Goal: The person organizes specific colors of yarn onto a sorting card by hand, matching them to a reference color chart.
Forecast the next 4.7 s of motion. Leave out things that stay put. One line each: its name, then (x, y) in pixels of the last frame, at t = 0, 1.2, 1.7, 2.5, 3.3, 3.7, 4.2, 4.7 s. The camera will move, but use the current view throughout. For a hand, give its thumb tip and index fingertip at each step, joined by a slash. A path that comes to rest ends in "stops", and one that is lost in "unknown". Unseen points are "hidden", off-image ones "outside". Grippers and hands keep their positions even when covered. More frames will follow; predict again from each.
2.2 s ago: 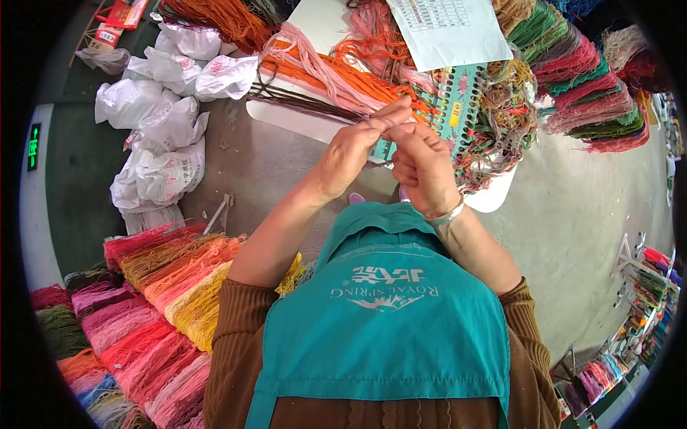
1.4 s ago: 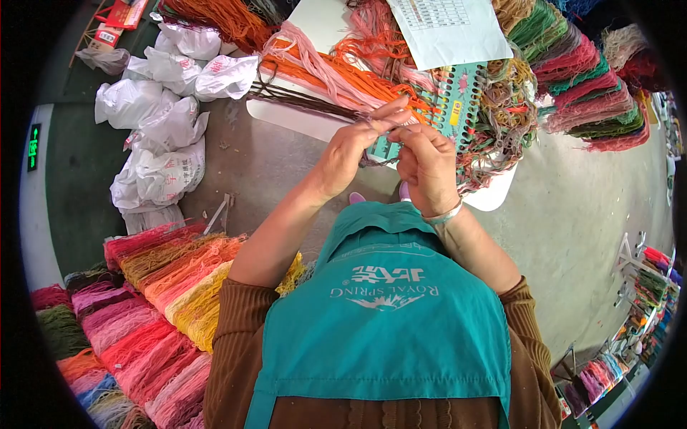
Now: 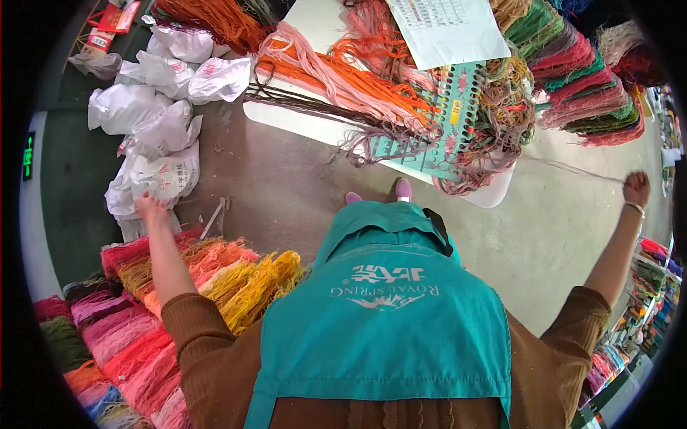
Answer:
mauve yarn strand: (370, 145) (346, 132) (387, 136) (471, 130) (408, 146) (411, 138) (413, 140) (408, 138)
teal yarn sorting card: (413, 145) (413, 145) (413, 145) (413, 145) (413, 145) (423, 143) (428, 138) (423, 142)
left hand: (140, 192)/(146, 187) (182, 131)/(186, 127) (408, 147)/(419, 152) (391, 119)/(394, 124) (406, 149)/(407, 148) (393, 136)/(401, 142) (409, 148)/(408, 141) (401, 140)/(401, 141)
right hand: (643, 171)/(643, 177) (435, 150)/(432, 135) (430, 160)/(422, 125) (548, 148)/(539, 141) (423, 159)/(421, 137) (430, 146)/(431, 141) (430, 148)/(431, 144) (422, 146)/(429, 141)

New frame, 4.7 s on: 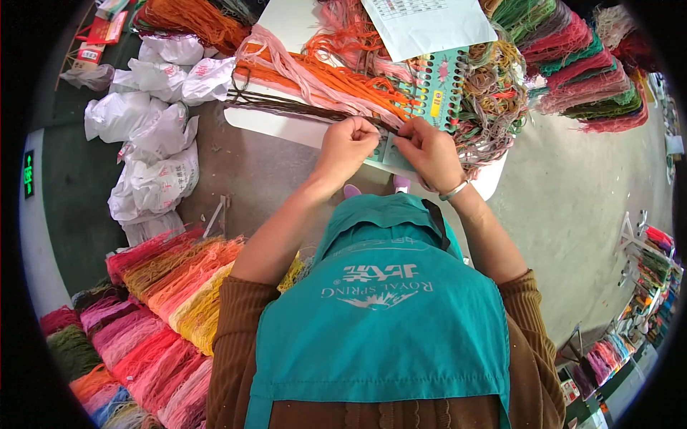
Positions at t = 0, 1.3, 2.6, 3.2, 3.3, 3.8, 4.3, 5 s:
mauve yarn strand: (384, 134) (299, 121) hidden hidden hidden hidden hidden hidden
teal yarn sorting card: (395, 139) (371, 144) hidden hidden hidden hidden hidden hidden
left hand: (377, 137)/(377, 137) (141, 117)/(147, 115) outside unknown
right hand: (399, 143)/(407, 136) (403, 149)/(404, 131) (192, 417)/(195, 416) outside outside unknown

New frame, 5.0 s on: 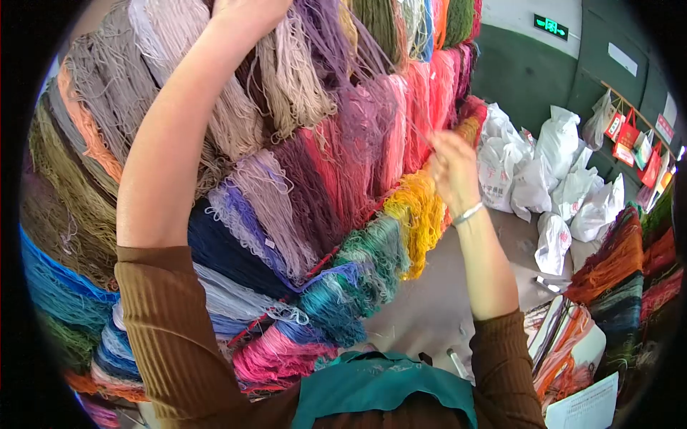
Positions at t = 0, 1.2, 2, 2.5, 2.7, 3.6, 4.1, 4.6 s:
purple yarn strand: (399, 97) hidden (556, 328) (570, 310) (575, 292) outside (528, 424) (522, 416)
left hand: outside (312, 98)/(312, 95) (565, 318)/(564, 313) (623, 247)/(616, 254) (622, 216)/(615, 221) (534, 413)/(533, 418) (538, 423)/outside (529, 405)/(530, 406)
right hand: (436, 145)/(434, 140) (462, 327)/(463, 329) (572, 309)/(568, 308) (542, 329)/(530, 333) (524, 353)/(513, 356) outside (523, 417)/(541, 423) (513, 425)/(515, 424)

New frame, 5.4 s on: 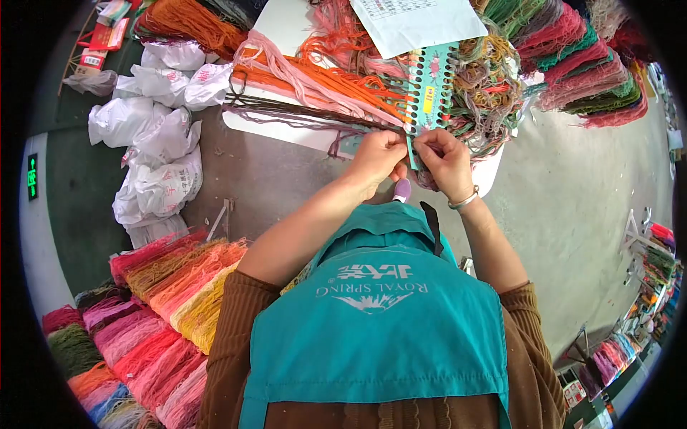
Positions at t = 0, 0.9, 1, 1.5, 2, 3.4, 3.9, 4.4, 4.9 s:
mauve yarn strand: (301, 124) (301, 124) (301, 124) (301, 124) (301, 124) (301, 124) (301, 124) (295, 115) (290, 98)
purple yarn strand: (408, 139) (399, 132) (394, 128) (269, 106) (264, 98) (264, 98) (264, 98) (289, 108) (277, 77)
teal yarn sorting card: (410, 145) (406, 140) (403, 142) (380, 145) (371, 141) (364, 134) stops
dark brown yarn strands: (309, 113) (309, 113) (309, 113) (309, 113) (309, 113) (309, 113) (309, 113) (295, 104) (280, 97)
left hand: (406, 146)/(409, 150) (405, 144)/(403, 149) (394, 134)/(387, 142) (149, 101)/(148, 110) (326, 155)/(324, 121) (328, 143)/(335, 115) (326, 141)/(336, 116) (271, 106)/(282, 81) (218, 21)/(210, 5)
right hand: (418, 145)/(418, 142) (406, 130)/(407, 134) (406, 125)/(409, 135) (407, 143)/(410, 135) (395, 145)/(402, 129) (388, 137)/(394, 129) stops

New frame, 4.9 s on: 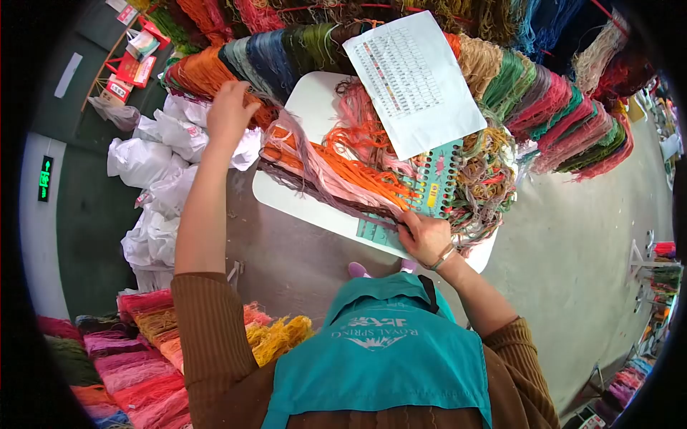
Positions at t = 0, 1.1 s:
left hand: (256, 107)/(249, 88) (328, 233)/(325, 217)

